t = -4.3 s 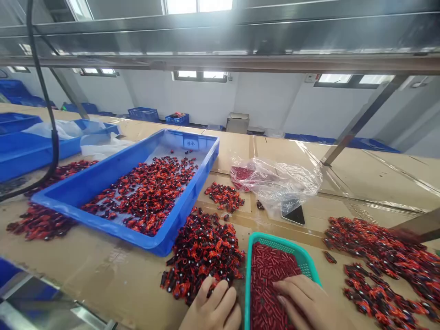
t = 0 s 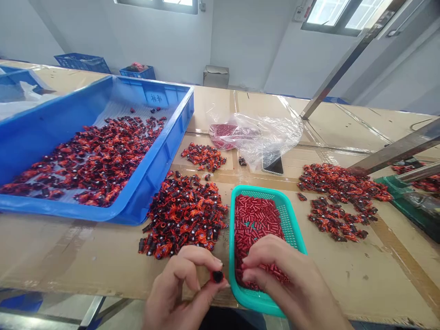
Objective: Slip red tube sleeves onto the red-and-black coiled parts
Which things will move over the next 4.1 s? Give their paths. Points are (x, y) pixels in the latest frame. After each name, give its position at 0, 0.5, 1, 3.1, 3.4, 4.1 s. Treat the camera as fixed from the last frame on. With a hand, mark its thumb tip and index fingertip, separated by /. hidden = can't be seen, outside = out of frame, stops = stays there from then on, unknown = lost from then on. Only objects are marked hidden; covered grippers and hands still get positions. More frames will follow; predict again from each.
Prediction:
red-and-black coiled part: (217, 276) (233, 297) (261, 265) hidden hidden hidden
red-and-black coiled part: hidden hidden hidden (254, 313) (256, 284) hidden
right hand: (245, 266)/(245, 268) (225, 302)/(237, 285) (261, 275)/(246, 254) outside/(229, 315) (264, 295)/(249, 276) (257, 245)/(249, 240)

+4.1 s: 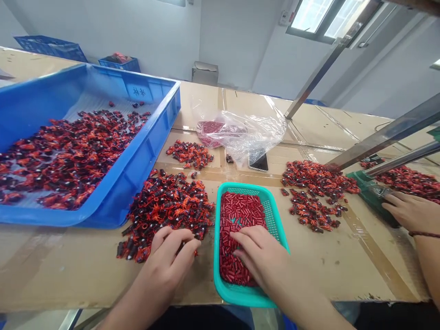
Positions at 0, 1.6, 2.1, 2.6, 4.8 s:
red-and-black coiled part: hidden (204, 299) (209, 319) (247, 289) hidden
left hand: (189, 246)/(200, 245) (193, 296)/(209, 281) unknown
right hand: (242, 242)/(234, 237) (221, 300)/(214, 306) (213, 319)/(221, 309) (242, 300)/(233, 292) (241, 329)/(216, 317)

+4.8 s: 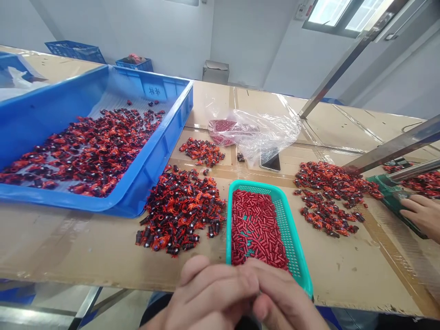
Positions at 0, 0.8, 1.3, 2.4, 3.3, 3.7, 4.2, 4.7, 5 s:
red-and-black coiled part: hidden (217, 245) (216, 266) (256, 279) hidden hidden hidden hidden hidden
red-and-black coiled part: hidden hidden hidden hidden (208, 246) (213, 261) (222, 287) (239, 303) (310, 215)
left hand: (231, 297)/(246, 294) (204, 239)/(219, 244) (203, 265)/(205, 281) (227, 286)/(246, 289) (207, 243)/(221, 239) (218, 277)/(230, 265) (202, 299)/(214, 311) (223, 310)/(235, 317) (210, 232)/(219, 237)
right hand: (258, 314)/(231, 304) (242, 256)/(233, 253) (249, 244)/(244, 250) (254, 286)/(234, 275) (254, 234)/(255, 244) (245, 283)/(246, 282) (208, 302)/(229, 283) outside/(227, 322) (302, 219)/(300, 218)

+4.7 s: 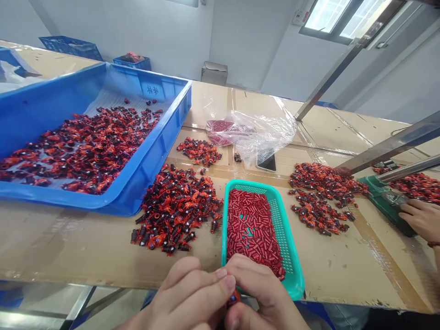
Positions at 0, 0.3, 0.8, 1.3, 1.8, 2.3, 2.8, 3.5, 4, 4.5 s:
red-and-black coiled part: (233, 298) (303, 214) hidden hidden hidden hidden hidden hidden hidden hidden
red-and-black coiled part: hidden hidden hidden (211, 261) (223, 291) (243, 322) hidden hidden hidden hidden
red-and-black coiled part: hidden hidden hidden hidden hidden hidden hidden (212, 249) (228, 269) hidden
left hand: (217, 306)/(229, 312) (206, 230)/(215, 236) (202, 231)/(219, 233) (215, 271)/(206, 257) (221, 292)/(193, 300) (240, 314)/outside (205, 206)/(208, 210) (206, 248)/(207, 252) (212, 268)/(216, 295) (214, 279)/(241, 286)
right hand: outside/(221, 317) (295, 217)/(294, 217) (258, 238)/(250, 232) (248, 255)/(247, 261) (234, 299)/(242, 295) outside (310, 200)/(310, 198) (254, 229)/(253, 238) (228, 273)/(238, 280) (243, 291)/(227, 286)

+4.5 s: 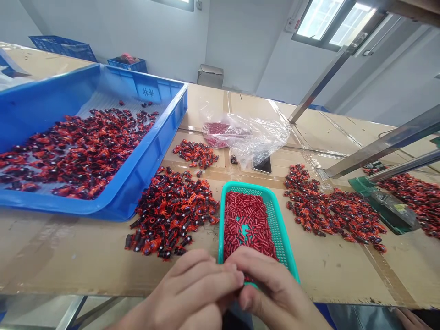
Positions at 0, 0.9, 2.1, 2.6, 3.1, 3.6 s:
red-and-black coiled part: hidden hidden (212, 276) (232, 285) (250, 293) hidden
left hand: (211, 284)/(238, 290) (203, 218)/(208, 227) (210, 270)/(218, 266) unknown
right hand: (240, 295)/(225, 291) (245, 239)/(242, 240) (222, 296)/(229, 289) (213, 308)/(237, 299) (248, 304)/(233, 291) (302, 210)/(303, 200)

